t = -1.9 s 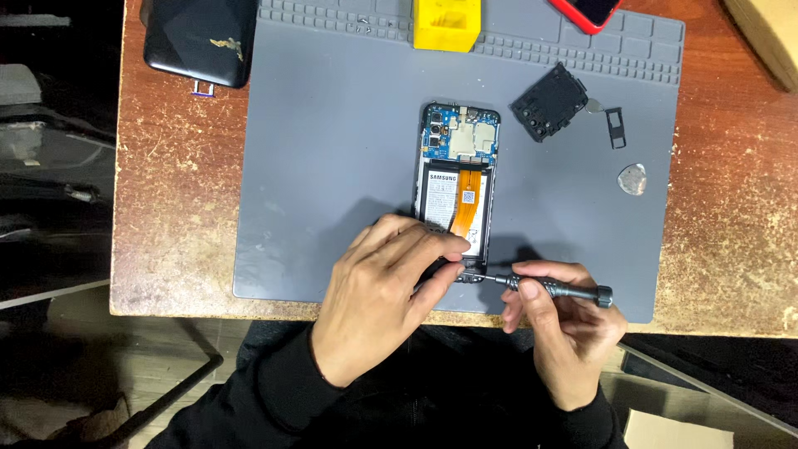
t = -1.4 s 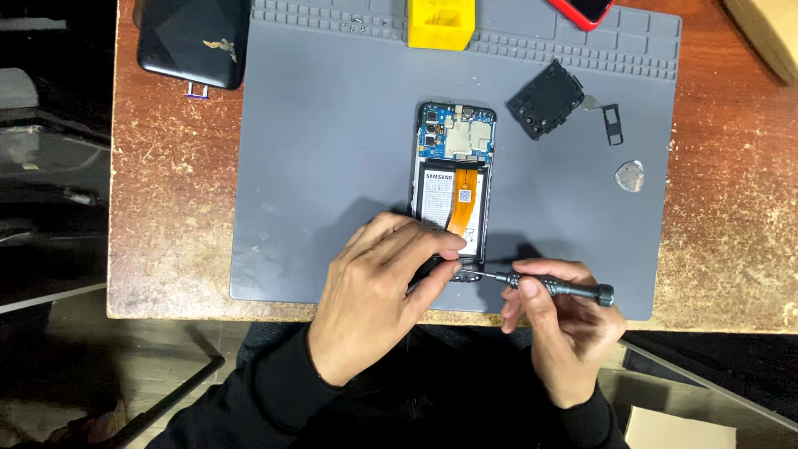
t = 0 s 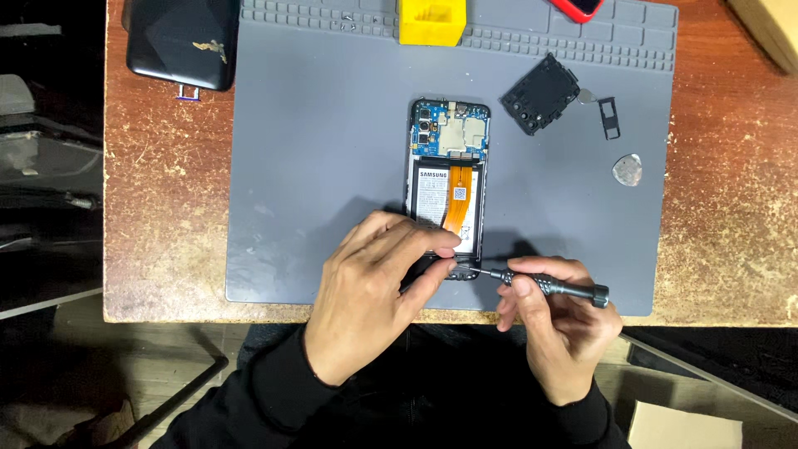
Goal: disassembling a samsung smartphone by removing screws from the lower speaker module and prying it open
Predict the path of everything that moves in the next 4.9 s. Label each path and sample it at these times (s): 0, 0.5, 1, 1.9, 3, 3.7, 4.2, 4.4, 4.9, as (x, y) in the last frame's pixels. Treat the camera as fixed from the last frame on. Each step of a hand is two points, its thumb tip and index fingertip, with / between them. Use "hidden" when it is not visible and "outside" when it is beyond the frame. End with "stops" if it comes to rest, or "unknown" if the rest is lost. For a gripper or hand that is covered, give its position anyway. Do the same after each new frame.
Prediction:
precision screwdriver: (542, 283) (542, 288) (538, 288) (503, 301) (510, 295) (512, 303) (503, 293) (510, 291) (515, 301)
left hand: (449, 257)/(447, 250) (447, 253)/(448, 246) (444, 257)/(444, 249) (458, 272)/(459, 268) (460, 279)/(465, 264) (460, 281)/(470, 265) (459, 284)/(460, 268) (457, 282)/(468, 263) (395, 252)/(391, 224)
right hand: (518, 276)/(517, 267) (516, 282)/(515, 272) (512, 280)/(513, 269) (477, 299)/(479, 279) (465, 283)/(502, 272) (465, 288)/(499, 277) (461, 296)/(475, 260) (464, 282)/(502, 269) (462, 285)/(486, 272)

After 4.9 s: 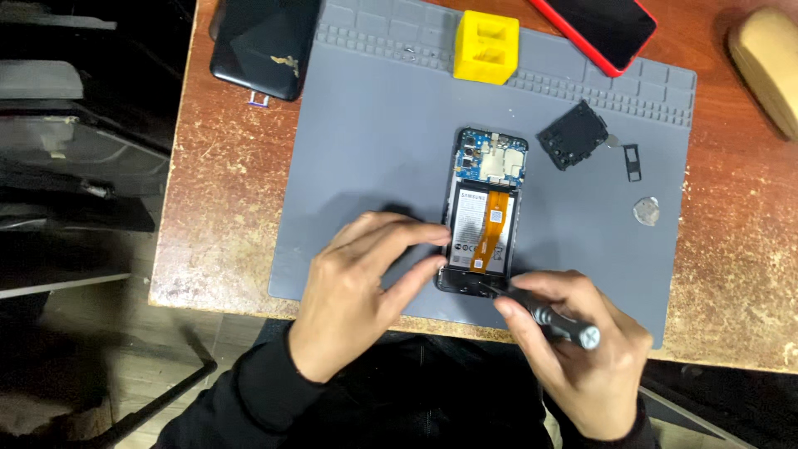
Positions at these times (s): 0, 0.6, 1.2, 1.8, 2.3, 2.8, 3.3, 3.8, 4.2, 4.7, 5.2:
precision screwdriver: (549, 318) (557, 287) (517, 260) (532, 267) (577, 324) (563, 330) stops
left hand: (444, 261)/(444, 235) (419, 262)/(419, 241) (419, 260)/(417, 240) (422, 258)/(419, 240) (444, 275)/(444, 252) (474, 296)/(481, 278) (481, 296)/(487, 281) (478, 297)/(486, 281) (478, 298)/(489, 282) (488, 290)/(490, 282) (487, 281)/(493, 276)
right hand: (498, 299)/(522, 289) (524, 287)/(525, 297) (489, 255)/(499, 247) (499, 262)/(508, 255) (552, 315)/(552, 306) (542, 326)/(546, 313) (536, 324)/(540, 315) (535, 326)/(538, 315) (537, 324)/(540, 315) stops

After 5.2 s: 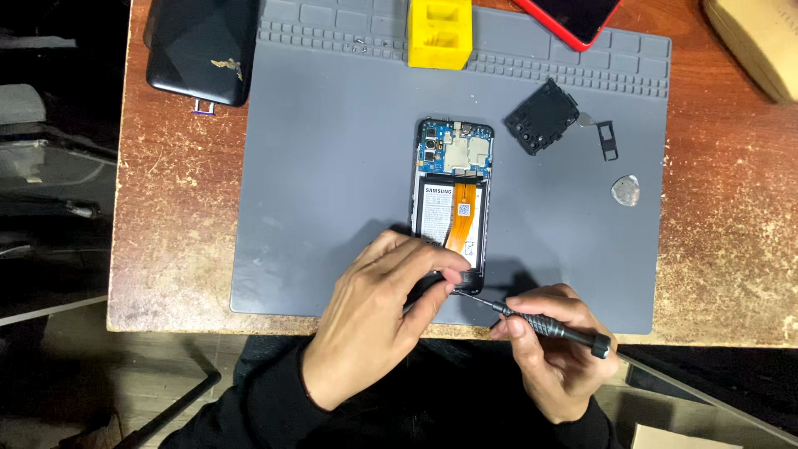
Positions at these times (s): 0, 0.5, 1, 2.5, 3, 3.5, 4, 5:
precision screwdriver: (540, 323) (537, 323) (531, 328) (506, 308) (494, 309) (498, 313) (588, 165) (566, 150)
black plastic motherboard cover: (541, 116) (541, 116) (541, 116) (541, 116) (541, 116) (541, 116) (541, 116) (492, 132)
left hand: (452, 280)/(459, 274) (451, 281)/(455, 276) (450, 289)/(460, 278) (462, 302)/(470, 287) (460, 299)/(466, 287) (458, 302)/(467, 291) (460, 299)/(460, 268) (409, 246)/(409, 218)
right hand: (516, 317)/(518, 306) (513, 315)/(515, 306) (495, 305)/(526, 300) (467, 302)/(497, 293) (462, 321)/(479, 275) (455, 311)/(478, 293) (596, 167)/(575, 153) (542, 143)/(546, 147)

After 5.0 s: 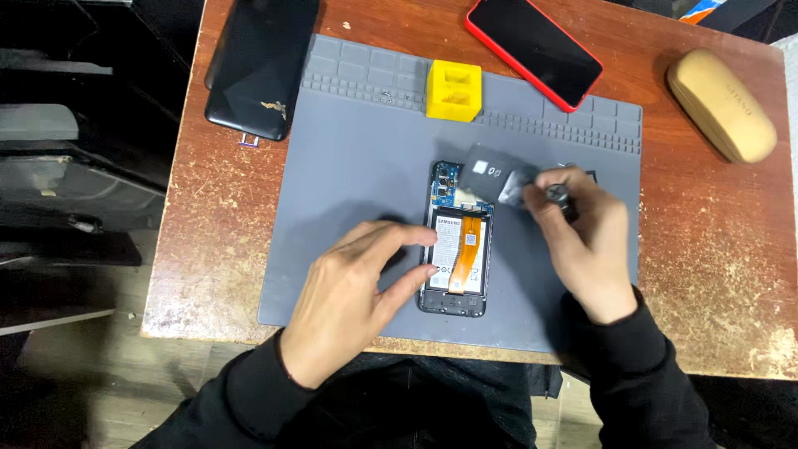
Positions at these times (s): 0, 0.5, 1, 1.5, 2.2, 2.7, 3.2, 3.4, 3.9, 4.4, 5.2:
precision screwdriver: (557, 195) (523, 180) (549, 176) (554, 145) (504, 170) (505, 173) (511, 177) stops
black plastic motherboard cover: (494, 176) (474, 193) (492, 176) (499, 166) (460, 183) (459, 186) stops
left hand: (427, 269)/(428, 245) (433, 249)/(443, 215) (488, 172)/(502, 166) (470, 161)/(461, 133) (442, 206)/(444, 164) (441, 207)/(445, 165) (438, 174)/(439, 164) (440, 173)/(440, 163) (437, 175)/(439, 167) (444, 191)/(441, 165) (446, 190)/(446, 166)
right hand: (537, 187)/(541, 191) (515, 187)/(522, 208) (497, 196)/(518, 180) (513, 149)/(515, 140) (471, 171)/(476, 166) (472, 179)/(479, 162) (479, 184)/(486, 167) (480, 186)/(490, 168) (479, 188)/(490, 175) (479, 194)/(488, 171) (479, 208)/(484, 173)

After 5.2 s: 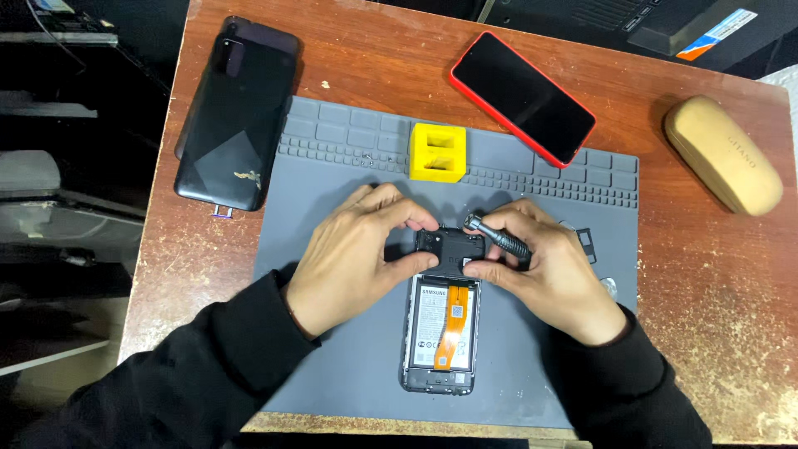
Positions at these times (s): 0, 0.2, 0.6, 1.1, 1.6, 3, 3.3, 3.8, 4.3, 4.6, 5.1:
precision screwdriver: (503, 238) (501, 238) (503, 242) (501, 243) (501, 242) (539, 183) (561, 179) (518, 199) (498, 206) stops
left hand: (432, 259)/(431, 234) (432, 261)/(433, 232) (431, 265)/(433, 236) (432, 270)/(432, 240) (435, 275)/(455, 257) (488, 351)/(456, 268) (488, 350)/(463, 266) (487, 369)/(469, 263) (497, 368)/(466, 267) (494, 368)/(464, 267) (488, 372)/(464, 267)
right hand: (468, 273)/(474, 233) (467, 272)/(476, 233) (467, 276)/(472, 237) (464, 279)/(471, 240) (465, 277)/(473, 239) (507, 184)/(482, 183) (537, 187)/(501, 203) (491, 209)/(493, 199) (473, 214)/(473, 206) stops

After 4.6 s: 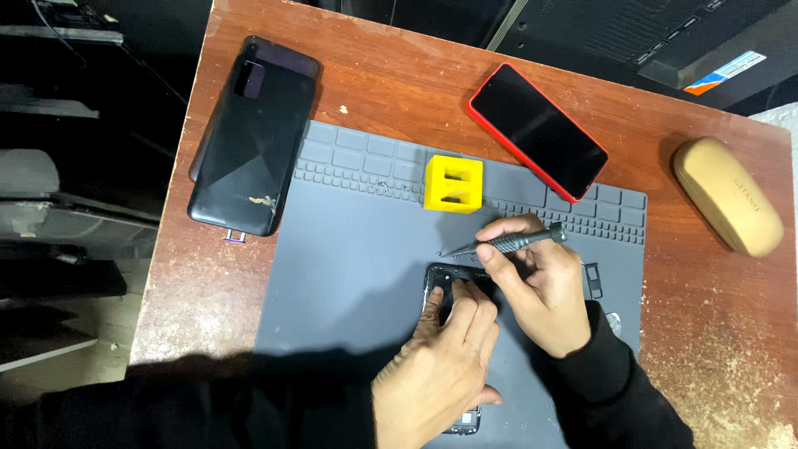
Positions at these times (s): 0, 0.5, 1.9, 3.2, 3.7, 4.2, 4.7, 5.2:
precision screwdriver: (509, 242) (513, 239) (511, 238) (498, 242) (501, 244) (498, 251) (490, 261) (487, 257)
tiny screw: (441, 254) (443, 253) (441, 263) (431, 268) (431, 269) (431, 267) hidden hidden
left hand: (498, 397)/(474, 297) (493, 400)/(474, 297) (435, 262)/(432, 262) (422, 252)/(420, 258) (423, 255)/(424, 261) (424, 252)/(425, 259) (460, 273)/(458, 252) (464, 276)/(466, 249)
right hand: (482, 249)/(483, 243) (486, 245)/(485, 238) (491, 243)/(484, 237) (473, 246)/(478, 277) (473, 250)/(478, 282) (468, 257)/(505, 282) (449, 262)/(504, 288) (458, 264)/(485, 254)

